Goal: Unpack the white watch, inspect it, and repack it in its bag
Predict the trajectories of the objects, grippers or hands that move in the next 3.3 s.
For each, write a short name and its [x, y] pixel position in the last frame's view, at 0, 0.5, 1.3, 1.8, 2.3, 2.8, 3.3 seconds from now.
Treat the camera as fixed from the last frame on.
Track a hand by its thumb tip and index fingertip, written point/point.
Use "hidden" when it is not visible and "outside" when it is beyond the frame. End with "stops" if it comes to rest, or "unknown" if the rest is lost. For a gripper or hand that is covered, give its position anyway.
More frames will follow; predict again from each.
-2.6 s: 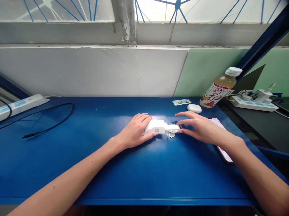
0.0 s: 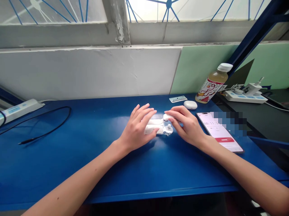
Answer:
white wristwatch: [165, 118] [155, 110] [156, 118] [156, 118] [156, 119] [156, 118] [156, 116]
left hand: [157, 128]/[158, 113] [158, 117]/[163, 121] [160, 122]/[169, 128] [160, 124]/[168, 130] [160, 123]/[169, 132] [161, 124]/[168, 132] [162, 123]/[164, 126]
right hand: [171, 119]/[165, 115] [156, 90]/[152, 101] [154, 99]/[142, 107] [156, 99]/[141, 107] [156, 103]/[141, 107] [156, 102]/[142, 107] [153, 96]/[148, 101]

